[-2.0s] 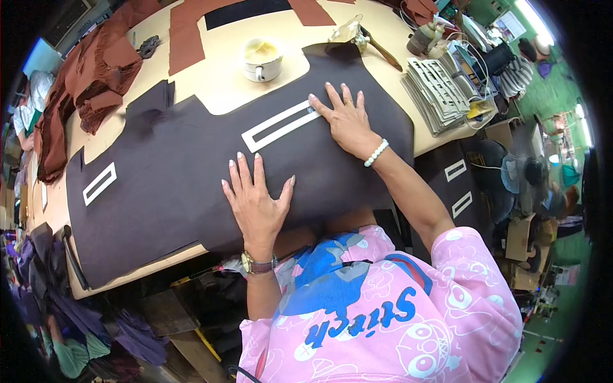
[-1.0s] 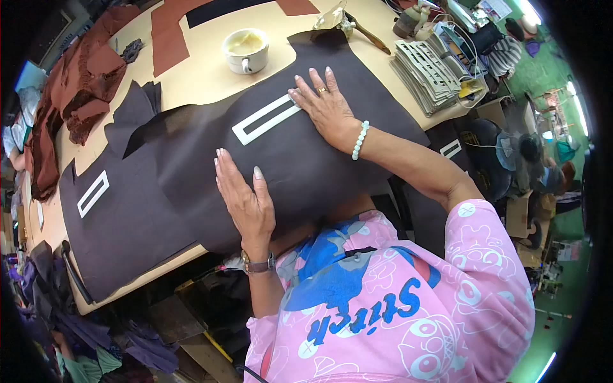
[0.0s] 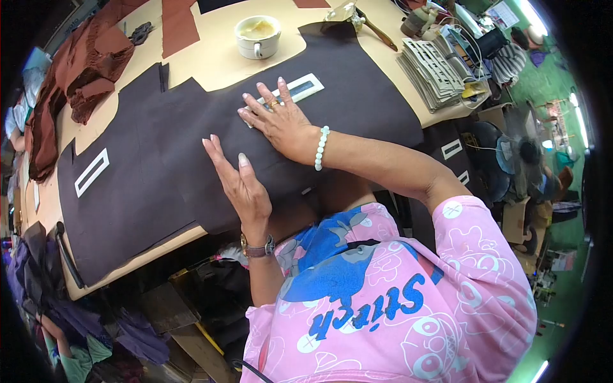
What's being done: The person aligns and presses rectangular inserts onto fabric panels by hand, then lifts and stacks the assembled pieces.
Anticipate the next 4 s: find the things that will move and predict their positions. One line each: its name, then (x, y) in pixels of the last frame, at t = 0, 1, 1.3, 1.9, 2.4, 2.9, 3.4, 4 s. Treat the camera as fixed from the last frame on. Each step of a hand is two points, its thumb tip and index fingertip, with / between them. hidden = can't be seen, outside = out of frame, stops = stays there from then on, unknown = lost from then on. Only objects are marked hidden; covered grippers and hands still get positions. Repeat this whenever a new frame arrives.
dark fabric panel with white rectangular insert: (273, 148) (288, 121) (289, 118) (428, 175) (469, 256) (461, 224) (455, 220) (455, 220)
left hand: (238, 158)/(205, 139) (184, 153)/(168, 154) (167, 141)/(147, 126) (363, 171)/(368, 152) (451, 240)/(461, 231) (430, 241)/(441, 215) (428, 239)/(426, 210) (422, 233)/(419, 206)
right hand: (264, 129)/(241, 109) (352, 58)/(360, 33) (345, 50)/(368, 29) (477, 176)/(485, 162) (505, 246)/(512, 238) (494, 185)/(503, 177) (474, 173)/(486, 172) (477, 165)/(486, 162)

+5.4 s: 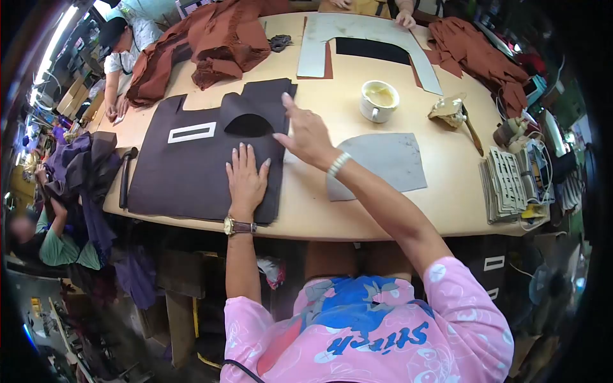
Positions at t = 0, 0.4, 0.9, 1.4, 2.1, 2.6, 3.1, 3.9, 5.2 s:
dark fabric panel with white rectangular insert: (203, 153) (214, 157) (331, 179) (372, 187) (373, 193) stops
left hand: (267, 163)/(248, 147) (284, 168)/(264, 150) (353, 210)/(345, 177) (358, 202)/(342, 174) (367, 208)/(350, 180) stops
right hand: (280, 134)/(288, 94) (285, 112)/(293, 85) (413, 156)/(427, 128) (450, 154)/(463, 126) (368, 113)/(383, 96) (406, 105)/(396, 99) (425, 168)/(406, 150) (411, 171)/(413, 149) (357, 184)/(348, 159)

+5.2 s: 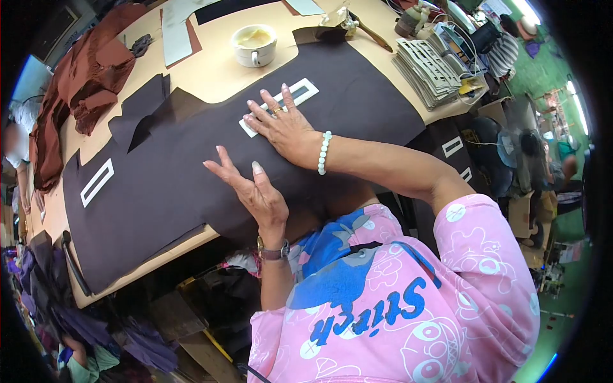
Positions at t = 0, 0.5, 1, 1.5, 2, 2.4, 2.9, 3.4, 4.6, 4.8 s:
dark fabric panel with white rectangular insert: (283, 146) (283, 146) (283, 146) (290, 125) (358, 143) (446, 212) (450, 191) (450, 158) (451, 165) (451, 165)
left hand: (253, 166)/(205, 159) (245, 166)/(200, 163) (205, 155)/(170, 154) (172, 145)/(164, 142) (265, 175)/(258, 134) (424, 187)/(432, 178) (421, 192)/(430, 168) (414, 152)/(413, 132) (173, 169)/(153, 158) (171, 171)/(154, 160)
right hand: (268, 135)/(246, 116) (276, 134)/(243, 129) (330, 72)/(311, 55) (347, 51)/(358, 28) (433, 105)/(455, 87) (486, 213)/(500, 199) (486, 166)/(494, 158) (472, 126)/(481, 119) (338, 113)/(356, 80) (337, 112)/(352, 82)

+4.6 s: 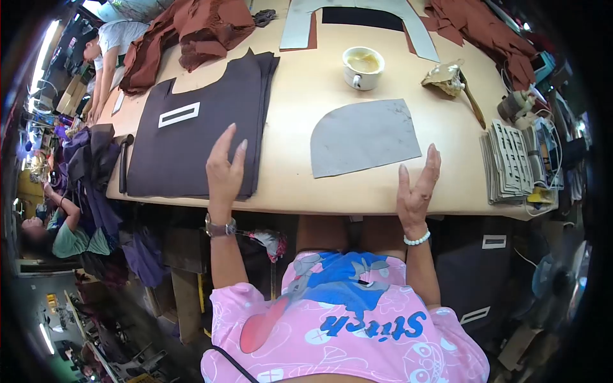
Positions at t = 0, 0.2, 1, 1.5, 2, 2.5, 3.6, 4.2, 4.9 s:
dark fabric panel with white rectangular insert: (192, 136) (192, 136) (273, 158) (355, 159) (356, 166) stops
left hand: (246, 144)/(235, 126) (246, 141)/(236, 125) (367, 198)/(368, 184) (343, 172)/(330, 143) (334, 169)/(315, 139) (333, 169)/(313, 140) (337, 171)/(314, 140) (337, 171)/(314, 141) (296, 158)/(277, 136)
right hand: (403, 167)/(433, 146) (403, 165)/(429, 144) (364, 146)/(386, 108) (441, 125)/(455, 96) (372, 82)/(389, 59) (363, 46)/(374, 38) (401, 147)/(398, 125) (400, 147)/(396, 121) (347, 154)/(339, 128)

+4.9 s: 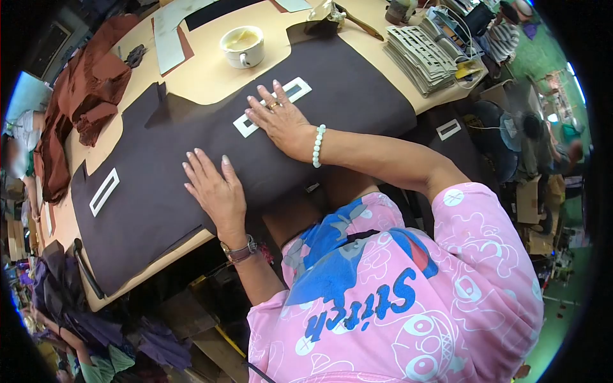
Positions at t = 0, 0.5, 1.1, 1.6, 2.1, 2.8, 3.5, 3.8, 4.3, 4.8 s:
dark fabric panel with white rectangular insert: (276, 144) (276, 144) (292, 119) (335, 94) (457, 192) (467, 171) (464, 166) stops
left hand: (224, 159)/(196, 150) (204, 171)/(175, 171) (191, 153)/(171, 146) (196, 143)/(180, 111) (434, 175)/(445, 159) (431, 186)/(435, 169) (430, 194)/(428, 164) (428, 191)/(420, 161) (376, 162)/(369, 132) (174, 187)/(161, 179)
right hand: (268, 128)/(248, 109) (272, 133)/(240, 130) (344, 52)/(350, 31) (388, 50)/(401, 27) (489, 200)/(495, 185) (494, 148)/(502, 137) (475, 139)/(484, 126) (475, 123)/(486, 117) (406, 84)/(425, 62) (337, 112)/(345, 79)

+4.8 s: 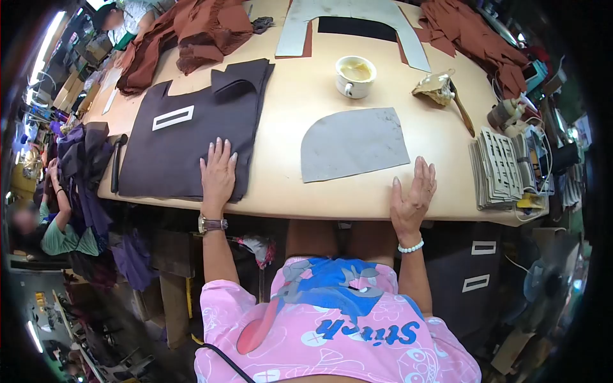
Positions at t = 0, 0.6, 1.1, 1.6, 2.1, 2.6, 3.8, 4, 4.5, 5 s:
dark fabric panel with white rectangular insert: (187, 141) (227, 158) (321, 178) (353, 170) stops
left hand: (234, 156)/(227, 143) (311, 186)/(311, 170) (379, 217)/(377, 188) (334, 184)/(320, 158) (336, 185)/(320, 158) (341, 185)/(325, 160) (321, 178)/(300, 151) (321, 178)/(300, 152) (313, 173)/(294, 147) (303, 173)/(283, 146)
right hand: (398, 181)/(420, 158) (325, 158)/(347, 115) (418, 135)/(435, 111) (424, 110)/(438, 83) (336, 83)/(358, 74) (388, 91)/(371, 84) (390, 156)/(392, 133) (396, 152)/(390, 126) (386, 160)/(377, 132) (347, 164)/(340, 137)

